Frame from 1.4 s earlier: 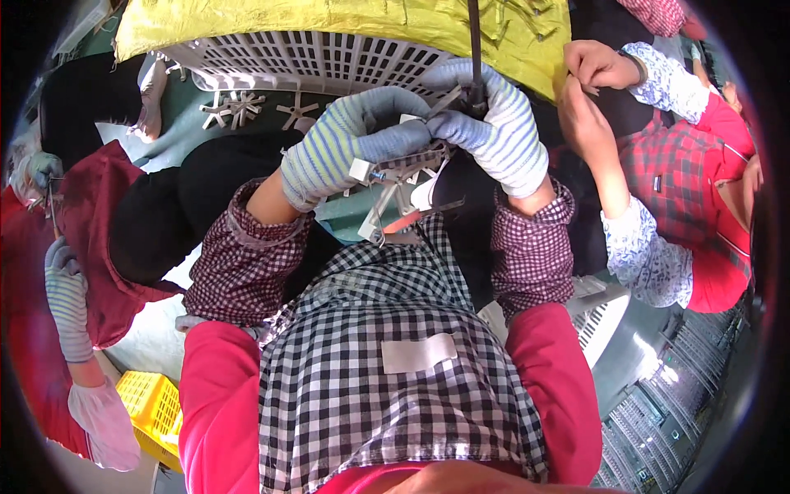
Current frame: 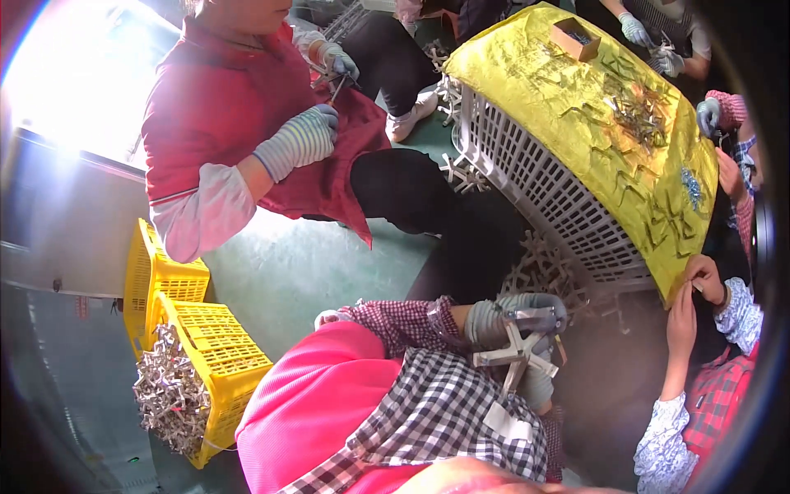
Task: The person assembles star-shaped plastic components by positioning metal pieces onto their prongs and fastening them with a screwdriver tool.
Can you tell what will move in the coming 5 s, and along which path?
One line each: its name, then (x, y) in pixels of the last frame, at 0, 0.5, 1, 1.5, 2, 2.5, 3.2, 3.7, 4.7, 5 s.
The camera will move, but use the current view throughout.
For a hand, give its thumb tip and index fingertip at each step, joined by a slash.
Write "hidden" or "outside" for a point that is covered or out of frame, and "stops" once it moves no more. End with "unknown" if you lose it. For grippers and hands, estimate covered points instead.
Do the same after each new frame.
white star-shaped plastic assembly with metal pieces: (521, 353) (538, 346) (532, 345) (518, 331) (515, 333) (503, 344) (498, 350) (519, 371) (503, 356) (497, 360)
long screwdriver: hidden hidden hidden (587, 384) (589, 385) (584, 384) (581, 395) (602, 404) (584, 387) (573, 392)
left hand: (556, 333)/(568, 330) (557, 319)/(582, 327) (562, 314)/(570, 319) (549, 305)/(554, 309) (544, 310)/(551, 315) (531, 327)/(539, 327) (529, 338)/(531, 340) (546, 355)/(549, 355) (528, 341)/(539, 339) (521, 348)/(531, 347)
right hand: (583, 349)/(586, 331) (689, 312)/(696, 292) (606, 326)/(606, 304) (597, 420)/(612, 397) (608, 419)/(617, 397) (607, 417)/(609, 393) (596, 419)/(604, 401) (621, 434)/(628, 416) (610, 418)/(617, 397) (603, 429)/(608, 405)

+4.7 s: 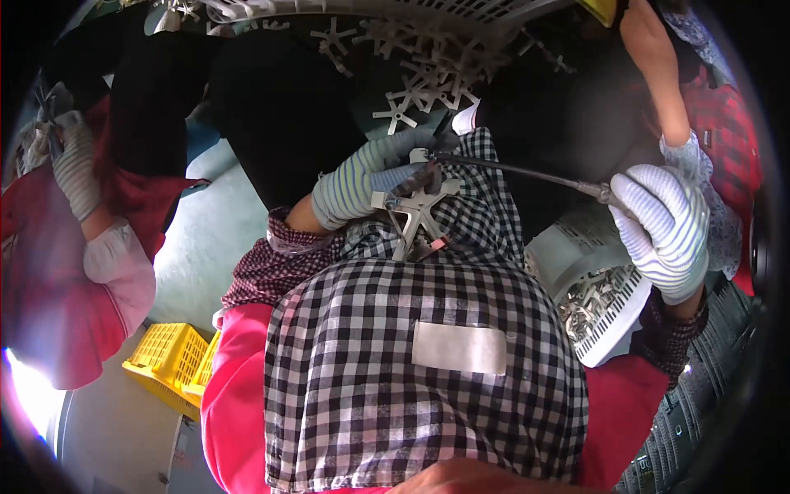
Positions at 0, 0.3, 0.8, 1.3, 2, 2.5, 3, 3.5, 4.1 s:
white star-shaped plastic assembly with metal pieces: (418, 207) (415, 216) (415, 219) (414, 221) (405, 217) stops
long screwdriver: (562, 180) (550, 194) (541, 204) (540, 195) (533, 191) (516, 178) (520, 200) (516, 188) (517, 184)
left hand: (432, 167)/(448, 145) (431, 184)/(447, 160) (427, 191)/(439, 165) (426, 196)/(441, 155) (410, 199)/(433, 163) (392, 184)/(425, 159) (402, 193)/(430, 163) (409, 203)/(433, 173) (409, 194)/(418, 161)
right hand: (626, 210)/(623, 183) (625, 228)/(615, 197) (592, 239)/(586, 212) (601, 227)/(583, 190) (582, 216)/(575, 184) (587, 209)/(550, 173) (567, 219)/(551, 204) (578, 220)/(554, 178) (564, 195)/(549, 170)

